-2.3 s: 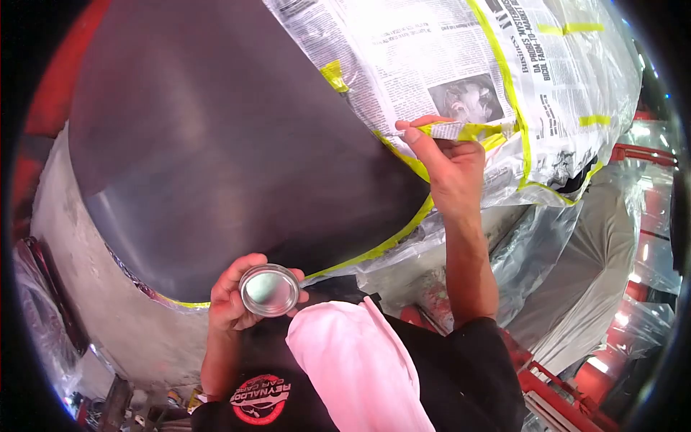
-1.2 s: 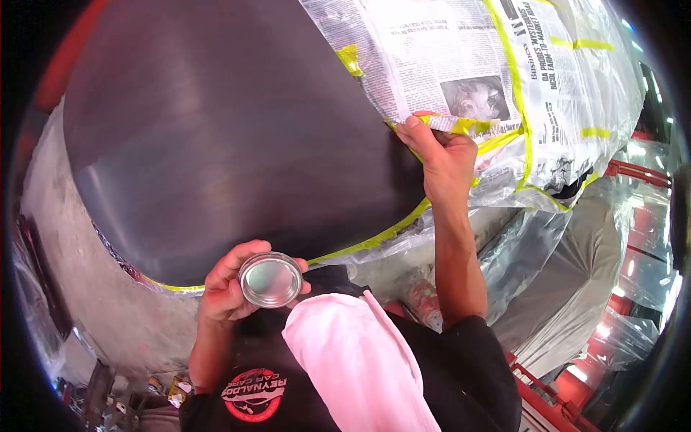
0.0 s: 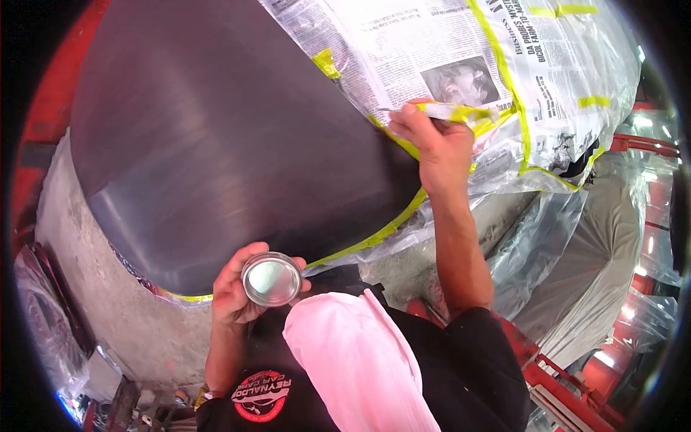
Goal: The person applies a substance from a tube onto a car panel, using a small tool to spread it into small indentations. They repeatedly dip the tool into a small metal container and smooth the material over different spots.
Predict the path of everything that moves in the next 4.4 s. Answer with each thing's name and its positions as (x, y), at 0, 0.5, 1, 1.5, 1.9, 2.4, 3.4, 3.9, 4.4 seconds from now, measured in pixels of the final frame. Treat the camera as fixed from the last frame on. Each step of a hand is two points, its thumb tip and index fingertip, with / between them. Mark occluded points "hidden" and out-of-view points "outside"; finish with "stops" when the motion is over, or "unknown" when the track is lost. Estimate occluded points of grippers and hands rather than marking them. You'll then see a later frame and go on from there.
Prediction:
small round metal container: (271, 280) (295, 252) (301, 256) (293, 269) (293, 267) (290, 266) (300, 256) (290, 263) (290, 262)
pointed applicator wrapped in newspaper and yellow tape: (441, 111) (394, 250) (396, 224) (419, 123) (407, 123) (406, 123) (389, 243) (408, 129) (404, 127)
left hand: (232, 286)/(262, 237) (257, 248)/(299, 202) (265, 253)/(306, 208) (257, 271)/(289, 223) (257, 271)/(289, 220) (255, 269)/(286, 219) (266, 253)/(304, 210) (257, 263)/(293, 220) (254, 262)/(287, 216)
right hand: (408, 107)/(400, 111) (345, 254)/(342, 243) (363, 240)/(361, 219) (386, 119)/(386, 113) (378, 121)/(377, 116) (376, 119)/(376, 116) (348, 254)/(343, 239) (374, 125)/(377, 116) (372, 122)/(374, 117)

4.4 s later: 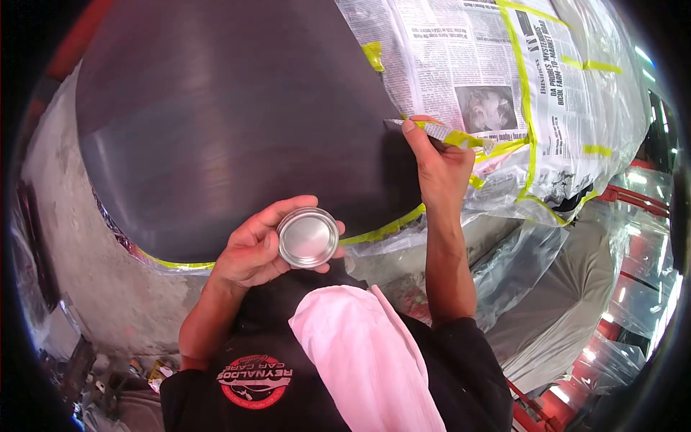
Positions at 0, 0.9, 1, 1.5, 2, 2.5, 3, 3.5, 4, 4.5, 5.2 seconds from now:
small round metal container: (308, 238) (305, 232) (307, 227) (310, 220) (311, 223) (304, 222) (300, 223) (296, 224) (292, 225) (280, 232) (288, 265)
pointed applicator wrapped in newspaper and yellow tape: (438, 132) (486, 147) (489, 180) (412, 232) (406, 235) (444, 139) (426, 136) (422, 133) (439, 132) (564, 208) (540, 202)
left hand: (271, 231)/(312, 191) (267, 226)/(309, 185) (269, 219)/(311, 180) (276, 210)/(318, 176) (278, 211)/(321, 178) (270, 213)/(311, 179) unknown
right hand: (411, 120)/(411, 116) (447, 133)/(449, 125) (445, 162)/(448, 150) (360, 234)/(361, 219) (361, 237)/(360, 223) (414, 127)/(416, 120) (397, 124)/(401, 117) (393, 122)/(397, 115) (409, 121)/(412, 113) (550, 190)/(555, 176) (527, 190)/(528, 177)

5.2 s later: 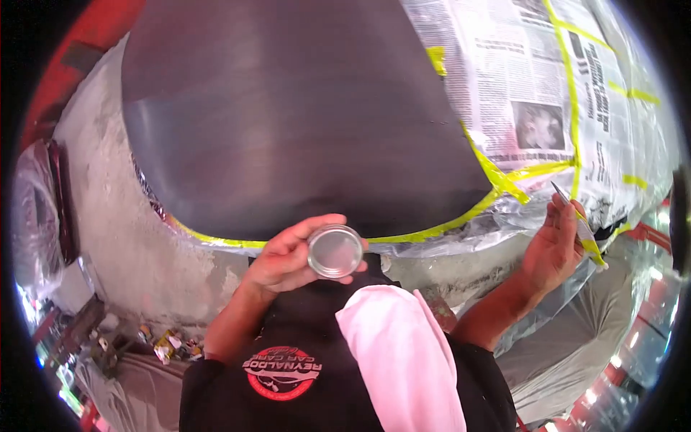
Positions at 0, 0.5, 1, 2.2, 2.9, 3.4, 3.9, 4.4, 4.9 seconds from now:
small round metal container: (335, 252) (337, 262) (330, 270) (259, 238) (266, 227) (272, 220) (277, 217) (275, 224) (275, 226)
pointed applicator wrapped in newspaper and yellow tape: (581, 225) (513, 258) (395, 304) (395, 148) (395, 148) (375, 213) (352, 222) (404, 88) (406, 90)
left hand: (300, 243)/(344, 213) (307, 248)/(355, 225) (301, 255)/(349, 233) (228, 235)/(269, 201) unknown
right hand: (570, 211)/(572, 198) (480, 245)/(485, 230) (358, 291)/(359, 281) (365, 143)/(369, 138) (364, 142)/(369, 138) (334, 209)/(336, 196) (315, 219)/(314, 205) (373, 80)/(379, 79) (377, 82)/(382, 84)

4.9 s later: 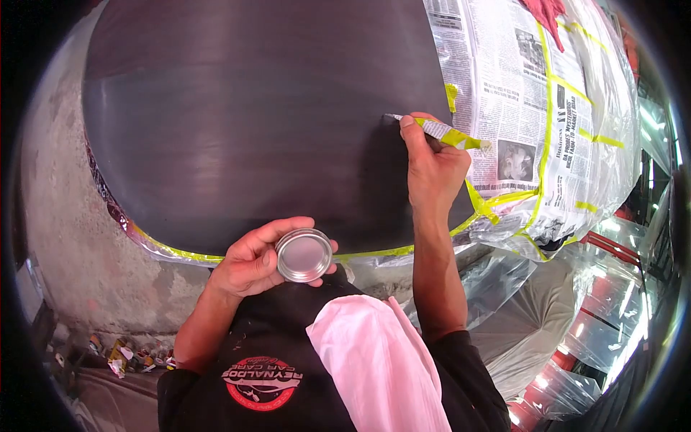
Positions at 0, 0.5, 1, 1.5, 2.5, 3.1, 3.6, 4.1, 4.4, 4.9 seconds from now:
small round metal container: (303, 255) (302, 253) (300, 252) (297, 251) (295, 250) (296, 239) (295, 248) (294, 257) stops
pointed applicator wrapped in newspaper and yellow tape: (435, 130) (434, 128) (441, 137) (411, 136) (409, 136) (437, 186) (385, 254) (400, 150) (388, 151) (387, 150)
right hand: (412, 116)/(411, 116) (409, 116)/(409, 117) (413, 119)/(411, 120) (381, 126)/(384, 123) (381, 127)/(384, 125) (393, 177)/(398, 169) (340, 257)/(337, 243) (368, 145)/(370, 139) (354, 148)/(359, 143) (353, 146)/(357, 142)

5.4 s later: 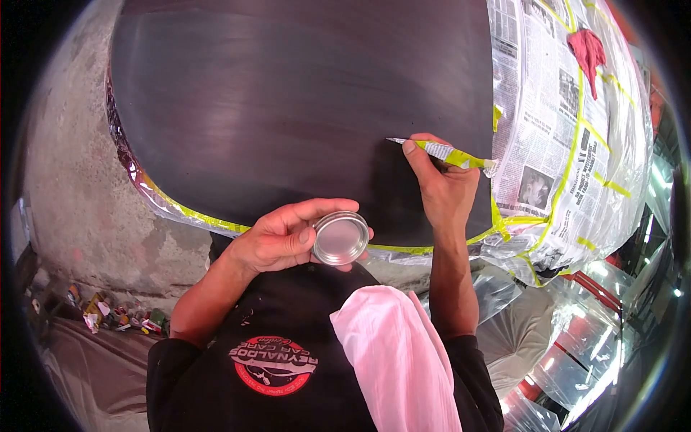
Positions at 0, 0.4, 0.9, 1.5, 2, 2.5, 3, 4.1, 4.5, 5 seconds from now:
small round metal container: (340, 238) (337, 238) (336, 237) (336, 237) (331, 236) hidden hidden (337, 202) (341, 205) (362, 214)
pointed applicator wrapped in newspaper and yellow tape: (441, 151) (459, 147) (440, 143) (440, 143) (415, 101) (406, 100) (404, 100) (440, 228) (437, 230) (493, 108)
right hand: (409, 143)/(413, 139) (429, 133)/(431, 130) (410, 132)/(412, 130) (411, 133)/(414, 129) (380, 98)/(385, 93) (371, 98)/(378, 97) (371, 97)/(377, 96) (391, 222)/(395, 207) (393, 220)/(394, 205) (460, 94)/(461, 87)

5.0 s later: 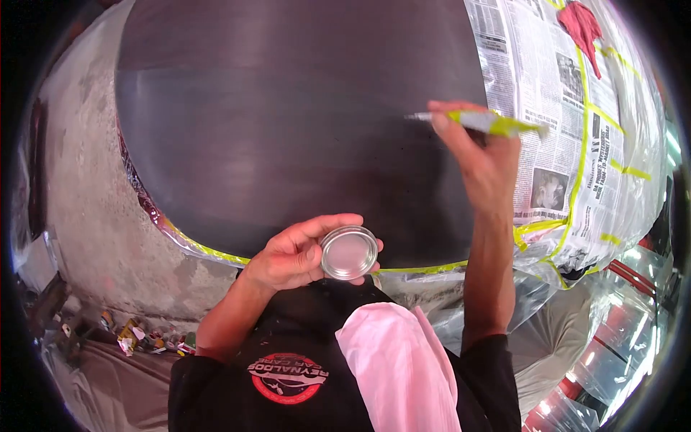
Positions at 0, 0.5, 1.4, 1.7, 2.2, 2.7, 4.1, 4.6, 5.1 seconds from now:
small round metal container: (349, 253) (347, 263) (342, 261) (339, 263) (332, 262) (333, 262) (336, 274) (356, 289) (294, 291)
pointed applicator wrapped in newspaper and yellow tape: (476, 121) (436, 106) (437, 104) (419, 89) (371, 96) (370, 95) (415, 316) (450, 291) (414, 213)
left hand: (317, 245)/(360, 212) (318, 256)/(359, 225) (313, 254)/(354, 223) (309, 254)/(353, 225) (305, 254)/(344, 222) (304, 254)/(344, 223) (307, 264)/(349, 233) (331, 281)/(370, 253) (264, 287)/(302, 250)
right hand: (436, 113)/(439, 103) (409, 113)/(409, 106) (408, 110)/(408, 104) (386, 99)/(386, 90) (342, 110)/(344, 103) (342, 109)/(345, 103) (371, 300)/(369, 291) (416, 302)/(421, 284) (380, 204)/(386, 194)

